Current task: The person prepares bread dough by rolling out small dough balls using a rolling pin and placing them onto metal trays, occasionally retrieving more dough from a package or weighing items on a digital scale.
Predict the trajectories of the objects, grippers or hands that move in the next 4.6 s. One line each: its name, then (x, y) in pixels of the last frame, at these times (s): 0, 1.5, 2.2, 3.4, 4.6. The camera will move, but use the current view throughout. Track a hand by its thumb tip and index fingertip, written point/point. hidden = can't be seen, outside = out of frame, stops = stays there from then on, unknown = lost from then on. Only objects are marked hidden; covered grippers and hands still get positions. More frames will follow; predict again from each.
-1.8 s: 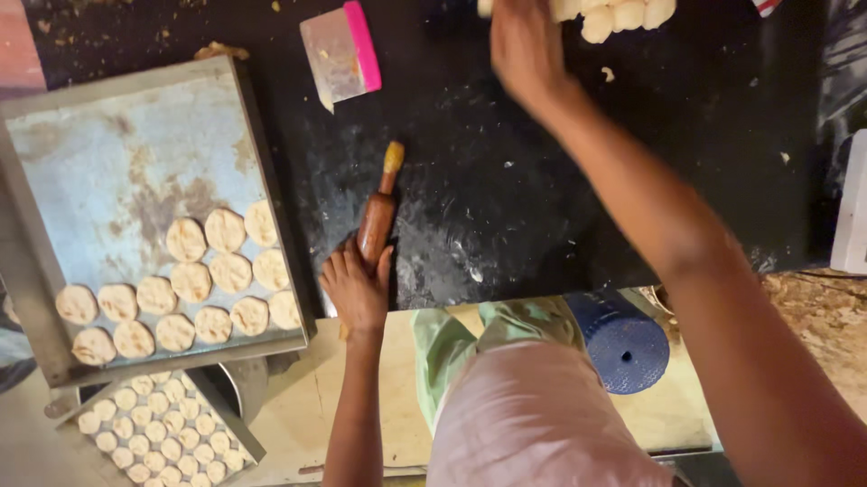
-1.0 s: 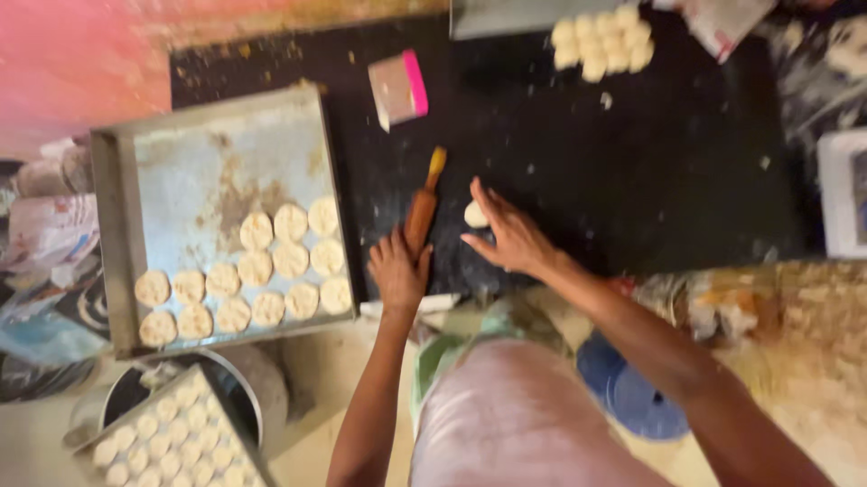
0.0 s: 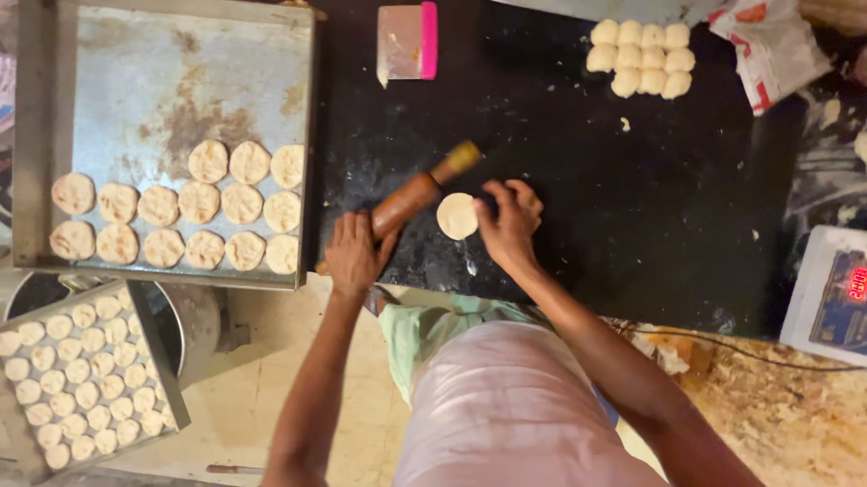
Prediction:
wooden rolling pin: (397, 210) (418, 215) (417, 210) (460, 205) (450, 213)
small dough piece: (458, 215) (206, 160) stops
small dough piece: hidden hidden (495, 203) (172, 158) (172, 158)
left hand: (395, 231)/(369, 212) (412, 231)/(393, 211) (411, 228)/(386, 206) (462, 239)/(433, 205) (420, 253)/(417, 225)
right hand: (476, 212)/(486, 195) (452, 126)/(453, 121) (521, 226)/(527, 193) (523, 180)/(519, 168) (125, 163)/(142, 163)

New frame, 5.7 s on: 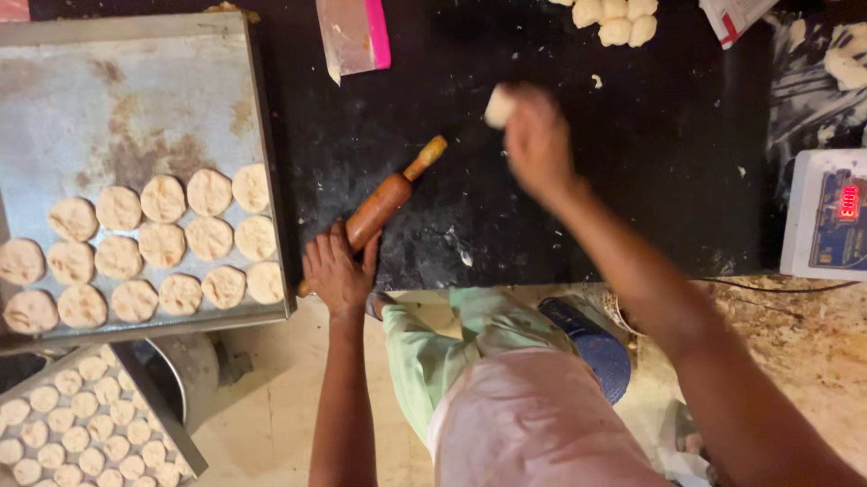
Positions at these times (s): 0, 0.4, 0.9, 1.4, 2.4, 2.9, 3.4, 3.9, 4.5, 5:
wooden rolling pin: (375, 212) (371, 210) (375, 205) (433, 208) (407, 192) (416, 178) (402, 186) (402, 184) (396, 188) (389, 173)
small dough piece: (501, 106) (482, 154) (458, 215) (465, 206) (1, 204) (56, 187) stops
left hand: (374, 233)/(339, 220) (374, 232)/(335, 220) (389, 223)/(348, 210) (434, 229)/(405, 188) (395, 238)/(381, 222) (413, 205)/(385, 209) (402, 196)/(362, 192) (401, 204)/(365, 194) (396, 208)/(364, 195) (400, 196)/(365, 193)
right hand: (515, 118)/(506, 100) (468, 178)/(451, 159) (444, 252)/(449, 208) (486, 167)/(481, 148) outside (536, 197)/(523, 230) (592, 263)/(582, 265) (571, 285)/(552, 288) (553, 110)/(561, 108) (531, 130)/(520, 115)

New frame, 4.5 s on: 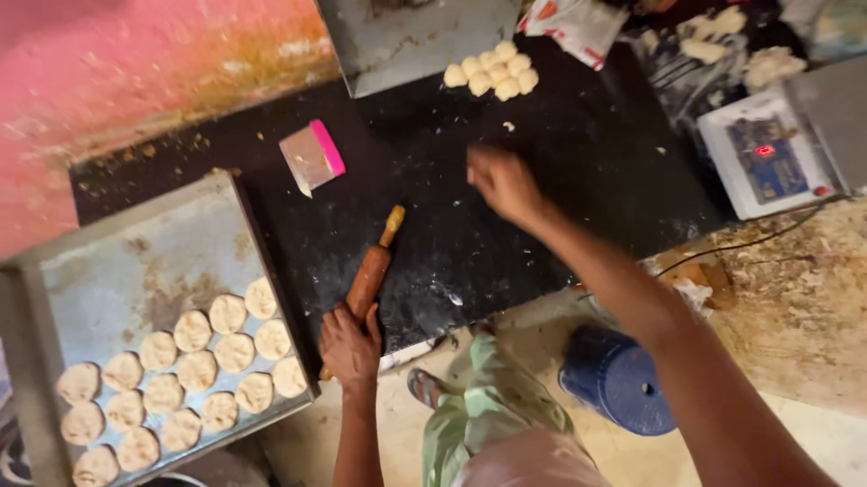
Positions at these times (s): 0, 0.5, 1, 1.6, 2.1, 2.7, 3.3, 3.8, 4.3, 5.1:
wooden rolling pin: (366, 285) (356, 275) (370, 274) (370, 273) (405, 285) (365, 289) (381, 295) (393, 276) (383, 283) (367, 282)
small dough piece: hidden (439, 203) (425, 252) (428, 269) (435, 277) (433, 276) (251, 267) stops
left hand: (371, 303)/(340, 301) (371, 291)/(341, 299) (374, 299)/(345, 293) (378, 303)/(345, 293) (401, 306)/(370, 283) (376, 310)/(342, 308) (391, 308)/(360, 295) (390, 309)/(364, 306) (381, 305)/(346, 294) (371, 303)/(335, 299)
right hand: (474, 176)/(481, 171) (459, 198)/(446, 190) (442, 249)/(419, 237) (436, 298)/(426, 252) (445, 236)/(439, 227) (439, 269)/(442, 257) (235, 272)/(246, 271) (288, 285)/(292, 278) unknown

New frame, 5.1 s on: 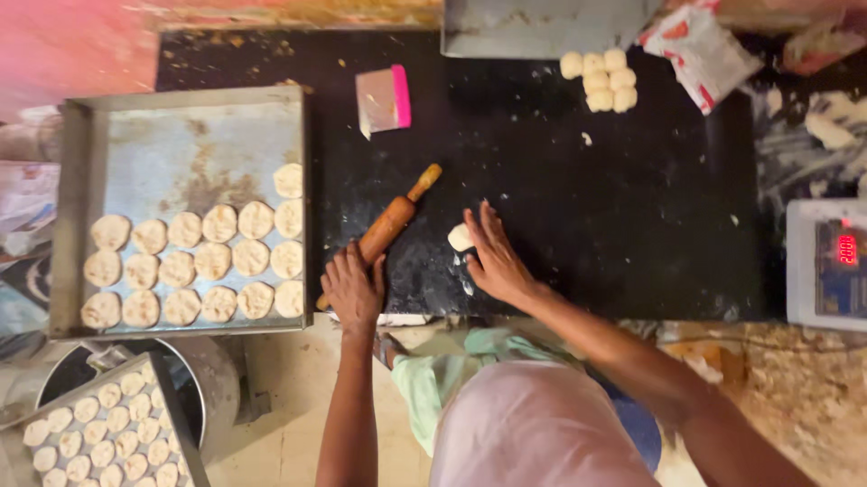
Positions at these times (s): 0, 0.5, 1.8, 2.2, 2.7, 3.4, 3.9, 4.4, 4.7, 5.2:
wooden rolling pin: (383, 233) (387, 231) (383, 245) (395, 245) (388, 234) (384, 220) (393, 227) (394, 222) (418, 230) (425, 263)
small dough piece: (462, 237) (442, 245) (360, 262) (255, 173) stops
small dough piece: hidden hidden hidden hidden hidden (480, 208) (466, 237) (449, 231) (459, 240) (459, 240)
left hand: (380, 253)/(349, 237) (387, 256)/(357, 242) (385, 260)/(351, 245) (391, 264)/(364, 247) (383, 259)/(359, 258) (386, 246)/(353, 234) (388, 249)/(359, 232) (392, 255)/(366, 232) (415, 253)/(386, 234) (417, 270)/(391, 242)
right hand: (474, 248)/(461, 217) (444, 288)/(444, 238) (356, 252)/(352, 248) (255, 166)/(241, 168) (412, 188)/(428, 196) (489, 229)/(478, 203) (473, 242)/(463, 213) (442, 268)/(453, 223) (466, 234)/(471, 217) (489, 207)/(490, 194)

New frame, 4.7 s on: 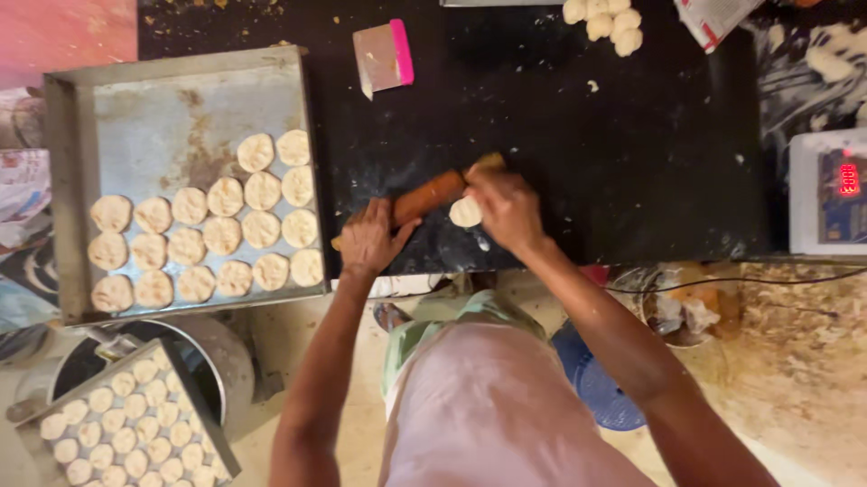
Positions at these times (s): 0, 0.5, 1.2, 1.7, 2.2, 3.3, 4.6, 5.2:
wooden rolling pin: (423, 200) (431, 232) (399, 210) (419, 210) (413, 196) (398, 179) hidden (444, 137)
white and red plastic packet: (715, 18) (715, 18) (715, 18) (715, 18) (715, 18) (715, 18) (666, 3) (568, 151)
small dough piece: (465, 211) (465, 211) (211, 170) (221, 133) stops
small dough piece: hidden hidden hidden hidden (594, 12) (513, 176) stops
left hand: (420, 223)/(390, 206) (424, 239)/(397, 213) (399, 234)/(370, 226) (410, 244)/(392, 227) (410, 211)/(378, 195) (404, 205)/(374, 194) outside (616, 104)/(610, 118)
right hand: (471, 202)/(476, 184) (493, 174)/(494, 160) (234, 185)/(233, 176) (238, 173)/(231, 171) (569, 42)/(583, 14) (533, 201)/(526, 169) (657, 189)/(663, 186) (633, 115)/(659, 90)

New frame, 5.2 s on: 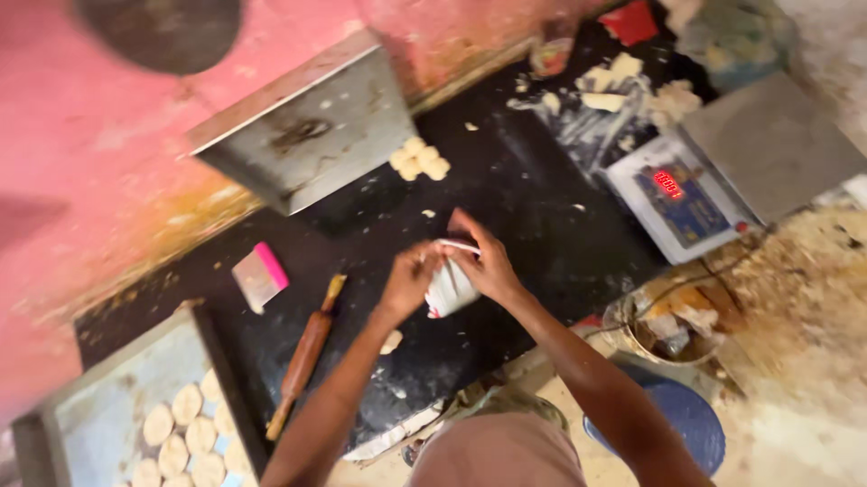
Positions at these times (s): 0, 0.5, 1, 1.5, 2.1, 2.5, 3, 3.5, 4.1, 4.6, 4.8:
wooden rolling pin: (306, 354) (306, 354) (306, 354) (306, 354) (306, 354) (306, 354) (306, 354) (306, 354) (305, 365) (305, 373) (302, 363)
white and red plastic packet: (451, 281) (486, 278) (488, 290) (484, 281) (477, 259) (480, 286) (488, 295) (496, 142) (482, 119) stops
left hand: (437, 253)/(443, 262) (466, 285)/(464, 268) (489, 278)/(496, 262) (476, 257)/(485, 254) (476, 229)/(476, 235) (475, 264)/(475, 256) (479, 275)/(483, 260) (479, 123)/(482, 114) (437, 196)/(433, 171) (317, 408)/(288, 382) (313, 395)/(286, 374)
right hand: (455, 254)/(466, 222) (504, 242)/(486, 238) (539, 235)/(518, 241) (560, 232)/(537, 224) (580, 218)/(548, 214) (529, 228)/(501, 229) (535, 223)/(508, 225) (576, 223)/(574, 254) (536, 197)/(539, 228) (386, 205)/(386, 168) (380, 272)/(373, 245)

